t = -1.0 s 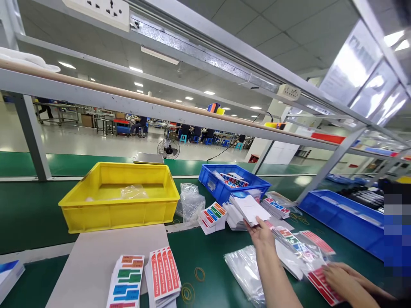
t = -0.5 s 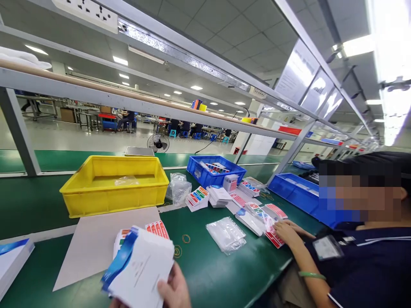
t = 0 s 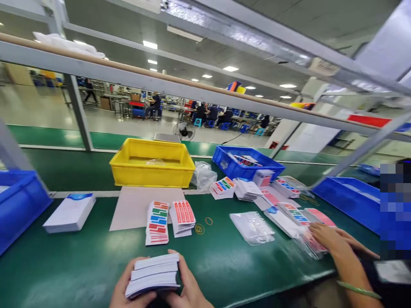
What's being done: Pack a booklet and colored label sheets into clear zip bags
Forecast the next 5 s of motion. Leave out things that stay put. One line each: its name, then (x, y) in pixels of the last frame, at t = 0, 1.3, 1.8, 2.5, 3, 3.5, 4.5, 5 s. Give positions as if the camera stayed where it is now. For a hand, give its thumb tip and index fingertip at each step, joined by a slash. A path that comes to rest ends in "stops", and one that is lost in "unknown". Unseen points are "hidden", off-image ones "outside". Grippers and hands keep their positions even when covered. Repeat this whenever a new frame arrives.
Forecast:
stack of white and blue booklets: (153, 275) (154, 280) (145, 297) (147, 299) (145, 299) (143, 300) (137, 299) (133, 294)
right hand: (162, 294)/(168, 251) (160, 272)/(158, 255) (160, 273)/(161, 297) (165, 269)/(171, 299) (162, 267)/(165, 298) (158, 278)/(148, 289) (174, 259)/(166, 258) (159, 265)/(152, 257)

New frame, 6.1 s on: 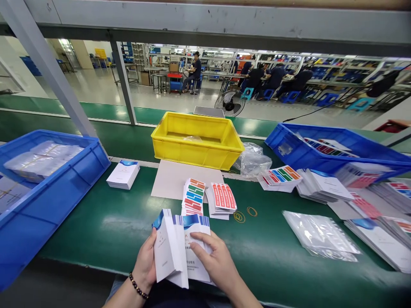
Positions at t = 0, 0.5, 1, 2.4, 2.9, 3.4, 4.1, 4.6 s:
stack of white and blue booklets: (177, 248) (178, 249) (184, 242) (171, 256) (196, 246) (196, 251) (188, 260) (186, 264)
left hand: (160, 228)/(175, 228) (159, 226)/(181, 230) (155, 228)/(157, 230) unknown
right hand: (191, 243)/(188, 236) (193, 237)/(187, 238) (201, 234)/(199, 225) (187, 234)/(185, 218) (197, 259)/(204, 225) (201, 265)/(209, 234) (204, 248)/(195, 259) (204, 251)/(207, 274)

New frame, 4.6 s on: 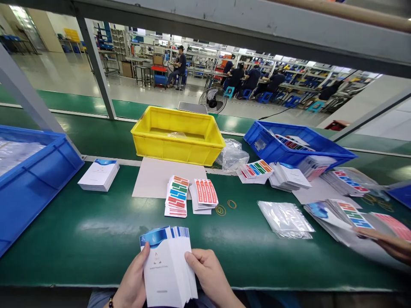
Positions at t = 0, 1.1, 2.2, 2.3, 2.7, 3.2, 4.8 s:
right hand: (185, 252)/(189, 274) (209, 236)/(203, 227) (189, 249)/(195, 272) (189, 249)/(193, 273) (189, 247)/(185, 269) (206, 239)/(201, 231) (184, 252)/(193, 274)

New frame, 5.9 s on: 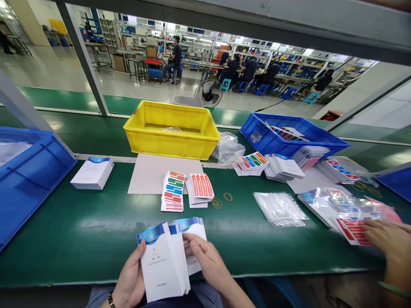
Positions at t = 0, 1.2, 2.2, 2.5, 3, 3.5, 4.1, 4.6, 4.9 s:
right hand: (191, 240)/(185, 244) (190, 240)/(186, 250) (181, 243)/(185, 262) (181, 242)/(184, 261) (201, 232)/(200, 219) (178, 247)/(183, 267) (178, 245)/(188, 263) (182, 239)/(183, 261) (182, 238)/(183, 259)

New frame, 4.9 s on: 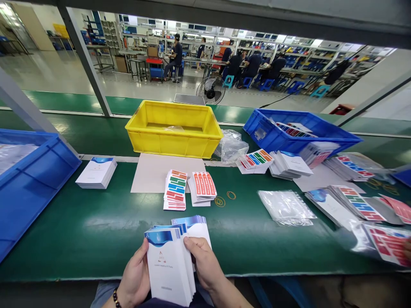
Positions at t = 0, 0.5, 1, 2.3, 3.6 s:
stack of white and blue booklets: (170, 264) (166, 257) (167, 260) (167, 263) (164, 260)
left hand: (152, 238)/(162, 238) (147, 235)/(159, 235) (152, 238)/(155, 237) (152, 239)/(152, 240) (150, 237)/(148, 237)
right hand: (183, 236)/(185, 257) (201, 229)/(201, 217) (178, 245)/(183, 265) (189, 239)/(181, 239) (204, 230)/(206, 215)

